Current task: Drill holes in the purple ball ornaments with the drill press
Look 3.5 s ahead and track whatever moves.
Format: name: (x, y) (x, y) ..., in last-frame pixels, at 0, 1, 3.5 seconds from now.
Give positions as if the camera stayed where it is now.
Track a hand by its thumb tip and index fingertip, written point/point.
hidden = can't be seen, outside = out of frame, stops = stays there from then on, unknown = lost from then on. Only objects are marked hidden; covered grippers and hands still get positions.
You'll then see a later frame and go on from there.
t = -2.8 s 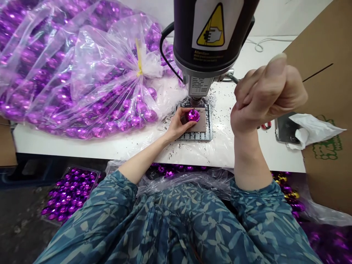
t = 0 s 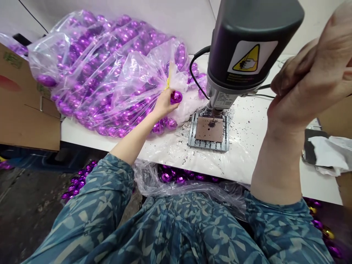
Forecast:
purple ball ornament: (176, 98) (203, 122) (201, 134)
left hand: (179, 105)/(178, 93) (204, 122)/(198, 119) (205, 144)/(201, 132)

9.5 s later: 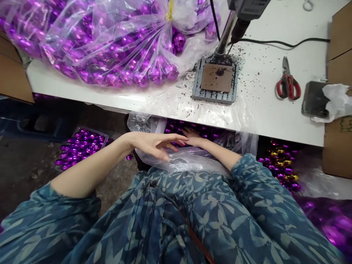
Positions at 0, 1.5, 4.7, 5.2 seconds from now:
large tied plastic bag of purple ornaments: (113, 37) outside outside outside
open clear plastic collection bag: (190, 153) (202, 137) stops
left hand: (172, 161)/(187, 144) (183, 34)/(189, 38) unknown
right hand: (180, 144)/(182, 138) (275, 73)/(246, 78) (167, 73)/(174, 61) (156, 78)/(163, 70)

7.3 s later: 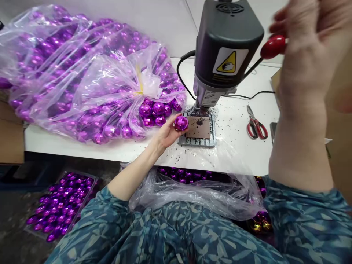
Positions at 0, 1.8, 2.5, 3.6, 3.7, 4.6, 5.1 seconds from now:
purple ball ornament: (181, 123) (200, 124) (199, 124) (199, 124) (199, 124) hidden hidden
purple ball ornament: hidden hidden hidden hidden hidden (160, 111) (180, 119)
drill press lever with red knob: (259, 62) (246, 75) (238, 94) (235, 99) (236, 99) (244, 83) (243, 85)
left hand: (177, 114)/(180, 115) (203, 129)/(198, 119) (204, 129)/(198, 120) (202, 130)/(197, 119) (202, 130)/(197, 119) (166, 114)/(163, 107) (173, 113)/(184, 115)

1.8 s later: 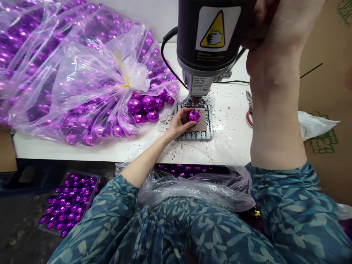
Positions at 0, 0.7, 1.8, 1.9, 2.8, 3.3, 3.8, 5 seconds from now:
purple ball ornament: hidden hidden hidden hidden (151, 105) (172, 113) (187, 114) (194, 117)
drill press lever with red knob: (242, 53) (232, 77) (230, 84) (231, 83) (239, 62) (238, 64) (236, 66) (233, 77)
left hand: (198, 122)/(192, 111) (199, 122)/(192, 112) (197, 123)/(192, 111) (197, 122)/(192, 111) (158, 108)/(153, 101) (163, 106)/(176, 107) (188, 120)/(185, 107) (196, 125)/(192, 109)
right hand: outside (269, 64)/(229, 46) (231, 106)/(239, 113) (242, 89)/(240, 109) outside outside/(264, 19) unknown

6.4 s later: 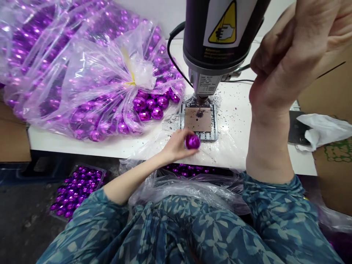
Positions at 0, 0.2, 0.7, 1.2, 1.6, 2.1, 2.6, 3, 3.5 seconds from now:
purple ball ornament: (193, 142) (185, 170) hidden hidden hidden hidden hidden hidden hidden
purple ball ornament: hidden hidden hidden hidden (188, 107) (193, 112) (199, 116) stops
drill press lever with red knob: (246, 67) (245, 66) (245, 65) (246, 66) (247, 68) (249, 69) (249, 69) (243, 77) (240, 80)
left hand: (198, 149)/(192, 136) (191, 165)/(189, 153) (170, 97)/(168, 98) unknown

